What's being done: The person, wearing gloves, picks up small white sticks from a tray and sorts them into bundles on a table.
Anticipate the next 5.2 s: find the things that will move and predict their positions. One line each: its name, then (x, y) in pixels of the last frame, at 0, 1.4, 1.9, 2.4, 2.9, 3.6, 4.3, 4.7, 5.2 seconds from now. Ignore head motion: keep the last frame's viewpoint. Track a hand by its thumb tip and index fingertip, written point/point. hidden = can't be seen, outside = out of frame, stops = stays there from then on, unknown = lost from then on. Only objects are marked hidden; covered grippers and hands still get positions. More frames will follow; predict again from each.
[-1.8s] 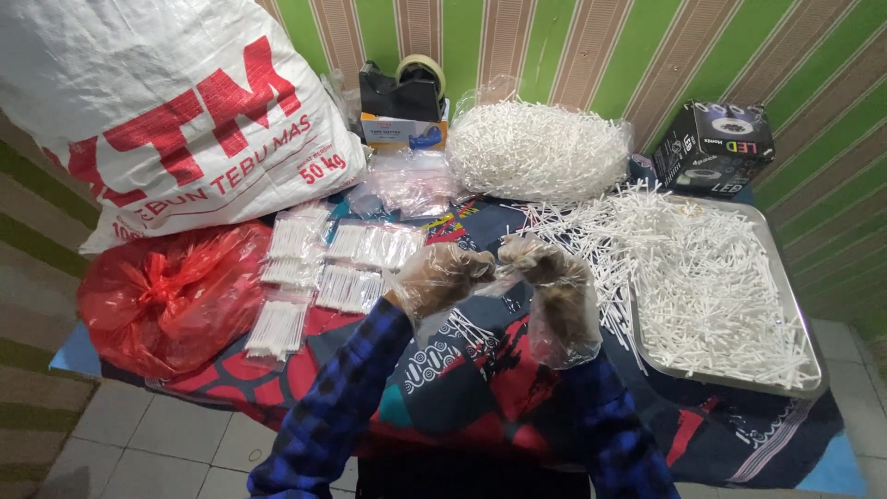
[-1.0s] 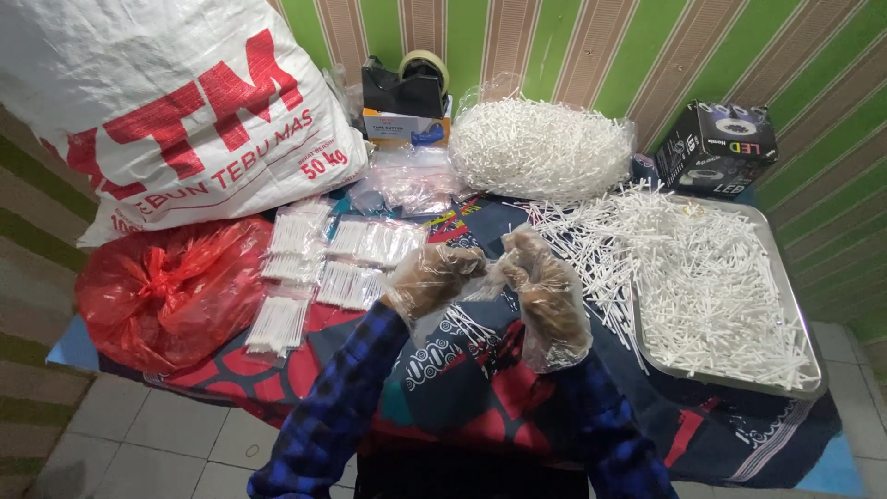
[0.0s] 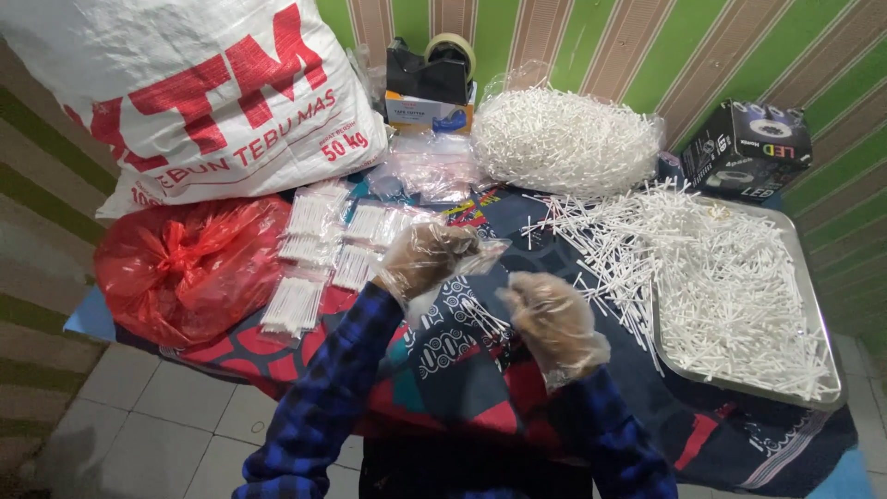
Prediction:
small clear zip bag of cotton swabs: (480, 255) (501, 270) (509, 264) (509, 253) (509, 253) (520, 247) (509, 255) (518, 251) (516, 256)
small bunch of white cotton swabs: (484, 317) (518, 264) hidden hidden hidden hidden hidden hidden hidden
left hand: (458, 247)/(464, 252) (477, 254)/(488, 254) (490, 248)/(505, 246) (491, 245)/(506, 244) (477, 254)/(499, 239) (516, 256)/(515, 254) (505, 256)/(504, 246) (522, 259)/(517, 232) (517, 263)/(516, 255)
right hand: (499, 295)/(503, 283) (524, 262)/(531, 252) (542, 269)/(542, 245) (529, 249)/(533, 220) (529, 259)/(530, 230) (522, 249)/(514, 247) (517, 268)/(506, 251) (518, 242)/(523, 239) (504, 249)/(508, 238)

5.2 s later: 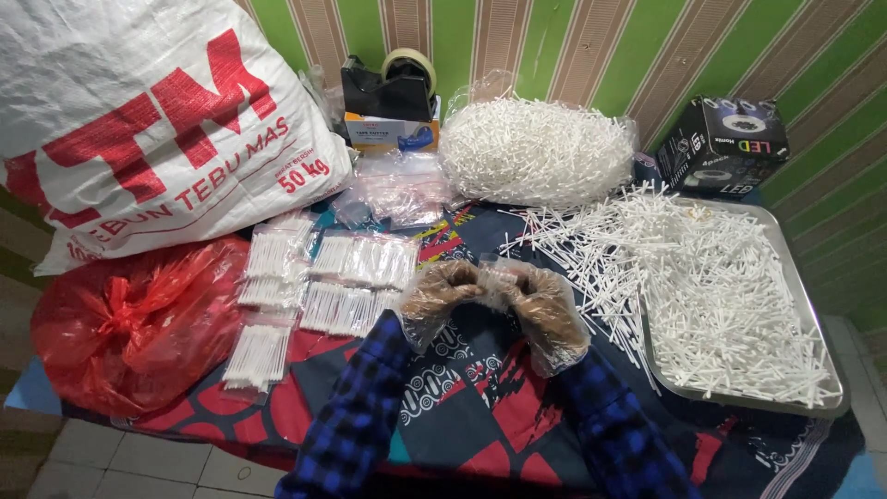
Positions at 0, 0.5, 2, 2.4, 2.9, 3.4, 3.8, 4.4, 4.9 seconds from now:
left hand: (493, 290)/(492, 281) (502, 290)/(498, 276) (495, 282)/(497, 273) (503, 274)/(500, 268) (497, 290)/(491, 273) (495, 285)/(493, 272) (494, 283)/(494, 274) (502, 302)/(497, 288) (505, 296)/(501, 281)
right hand: (478, 279)/(481, 267) (478, 283)/(489, 265) (487, 297)/(479, 289) (484, 302)/(476, 283) (488, 295)/(486, 277) (477, 285)/(482, 269) (478, 277)/(483, 267) (491, 269)/(496, 269) (484, 275)/(491, 253)

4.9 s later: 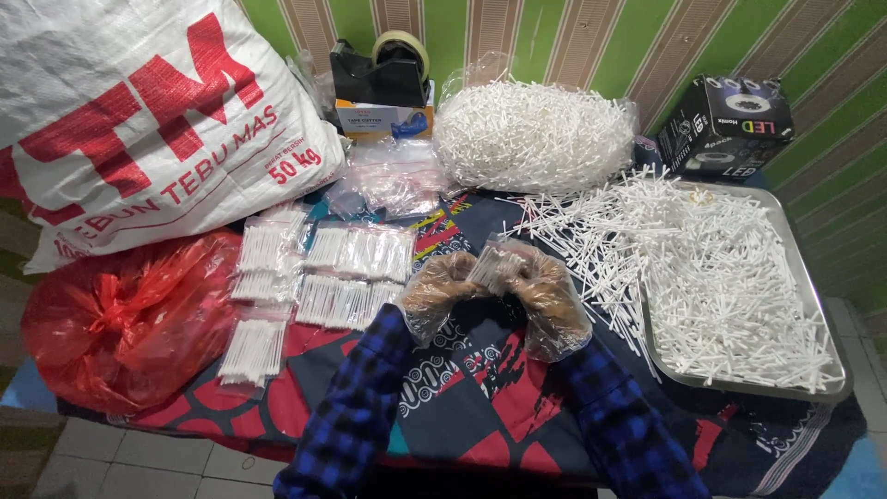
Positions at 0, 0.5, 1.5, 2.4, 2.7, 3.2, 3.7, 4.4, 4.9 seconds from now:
small clear zip bag of cotton swabs: (495, 266) (496, 276) (489, 310) (490, 317) (460, 282) (324, 294) (310, 297) (315, 303) (315, 303)
left hand: (502, 286)/(498, 271) (486, 273)/(485, 271) (493, 280)/(490, 276) (497, 278)/(495, 278) (452, 246)/(454, 248) (298, 247)/(314, 241) (227, 232)/(278, 222) (248, 221)/(290, 213) (483, 230)/(481, 231)
right hand: (480, 265)/(486, 243) (481, 263)/(478, 265) (486, 280)/(484, 278) (473, 286)/(472, 298) (450, 300)/(449, 284) (344, 314)/(363, 274) (331, 326)/(335, 314) (348, 308)/(362, 300) (570, 219)/(579, 223)

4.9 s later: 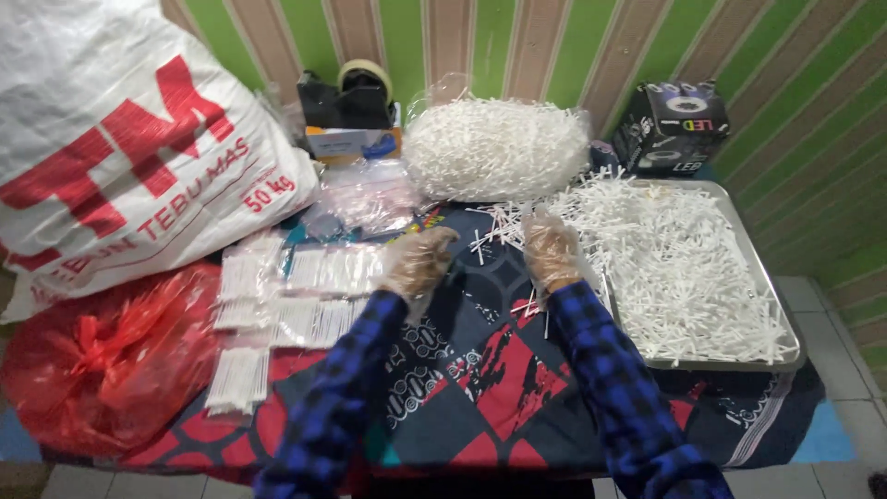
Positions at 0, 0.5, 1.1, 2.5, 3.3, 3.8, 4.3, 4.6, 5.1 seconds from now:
bundle of white cotton swabs: hidden hidden hidden (472, 251) (437, 245) (459, 253) (478, 262) stops
left hand: (452, 231)/(450, 233) (492, 258)/(498, 247) (483, 277)/(494, 259) (481, 248)/(476, 243) (441, 233)/(439, 225) (469, 250)/(465, 243) (493, 260)/(490, 255) (488, 262)/(487, 252) (487, 266)/(489, 256)
right hand: (532, 215)/(541, 218) (563, 239)/(566, 228) (537, 224)/(541, 226) (477, 258)/(483, 232) (472, 294)/(476, 283) (479, 287)/(489, 285) (477, 259)/(479, 252) (492, 243)/(491, 231) (490, 246)/(482, 237)

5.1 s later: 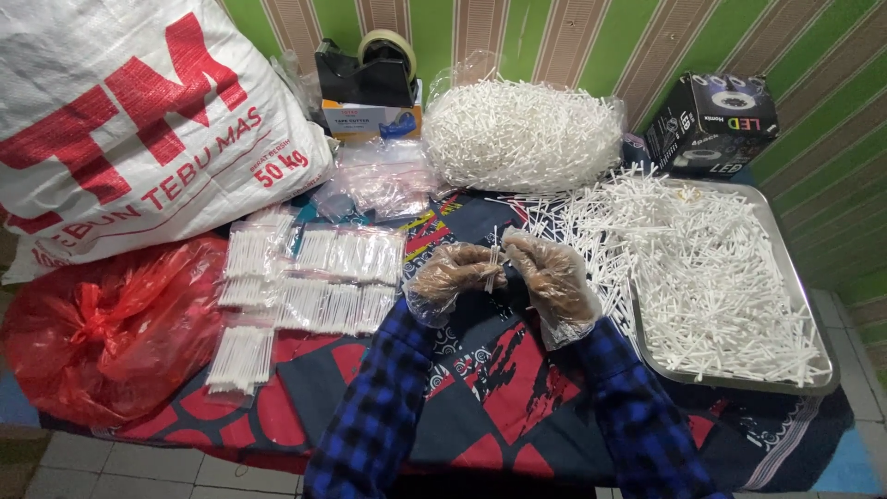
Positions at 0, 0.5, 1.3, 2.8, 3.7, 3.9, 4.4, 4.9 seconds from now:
bundle of white cotton swabs: (492, 269) (495, 280) (477, 249) (468, 247) (469, 247) (472, 246) (496, 252) (495, 255)
left hand: (504, 270)/(507, 259) (504, 271)/(503, 258) (474, 237)/(471, 235) (471, 239)/(469, 233) (475, 237)/(471, 232) (481, 239)/(477, 233) (492, 248)/(493, 241) (493, 259)/(500, 249)
right hand: (509, 249)/(502, 239) (496, 255)/(490, 253) (504, 251)/(505, 255) (515, 257)/(515, 262) (505, 252)/(514, 258) (495, 248)/(500, 252) (494, 239)/(498, 239) (499, 240)/(500, 243)

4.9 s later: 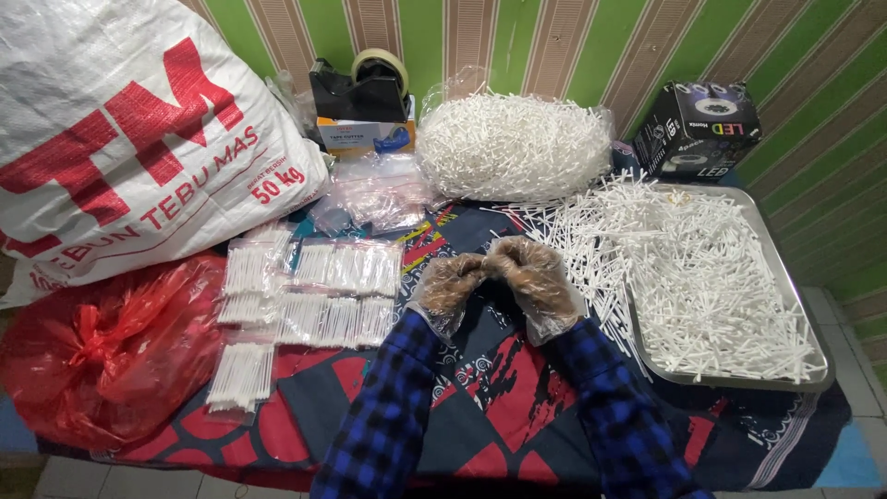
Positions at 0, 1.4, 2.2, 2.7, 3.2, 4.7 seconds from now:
bundle of white cotton swabs: (486, 265) (480, 262) (483, 256) (491, 266) (487, 268) (433, 357)
left hand: (486, 269)/(492, 258) (490, 255)/(486, 246) (497, 267)/(494, 246) (495, 263)/(498, 242) (500, 274)/(491, 237) (430, 378)/(426, 353)
right hand: (490, 249)/(490, 252) (484, 269)/(486, 264) (488, 253)/(477, 241) (477, 261)/(480, 252) (515, 233)/(504, 232) (423, 329)/(418, 323)

